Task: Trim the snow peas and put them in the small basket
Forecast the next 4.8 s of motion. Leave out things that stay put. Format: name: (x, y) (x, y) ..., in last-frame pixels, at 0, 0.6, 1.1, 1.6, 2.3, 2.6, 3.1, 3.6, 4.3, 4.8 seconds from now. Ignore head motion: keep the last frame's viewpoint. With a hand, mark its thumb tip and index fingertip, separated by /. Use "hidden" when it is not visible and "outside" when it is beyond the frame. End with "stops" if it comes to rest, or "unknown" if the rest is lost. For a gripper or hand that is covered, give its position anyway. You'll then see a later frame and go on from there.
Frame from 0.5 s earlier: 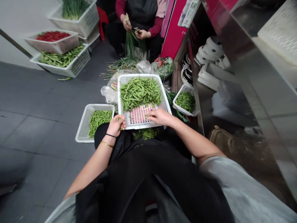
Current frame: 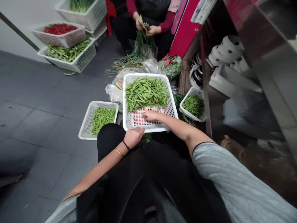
small bunch of snow peas: (129, 129) (136, 136) (135, 135) (136, 132) (132, 129) (134, 129) (138, 127) (139, 126) (146, 137) (134, 130)
green snow pea pod: hidden hidden hidden hidden hidden hidden hidden (147, 127) (154, 132) (144, 127)
left hand: (143, 133)/(143, 132) (144, 138)/(146, 136) (144, 127)/(142, 132) (142, 125)/(141, 127) (139, 122)/(138, 123) (138, 119)/(138, 120) (145, 121)/(145, 122) (149, 126)/(145, 128) (154, 131)/(150, 131) (144, 129)/(142, 127)
right hand: (143, 119)/(142, 120) (149, 127)/(147, 126) (145, 102)/(145, 104) (149, 106)/(149, 105) (154, 111)/(152, 109) (155, 114)/(154, 113) (156, 106)/(155, 108) (154, 123)/(152, 122) (156, 124)/(154, 126) (150, 132)/(153, 134)

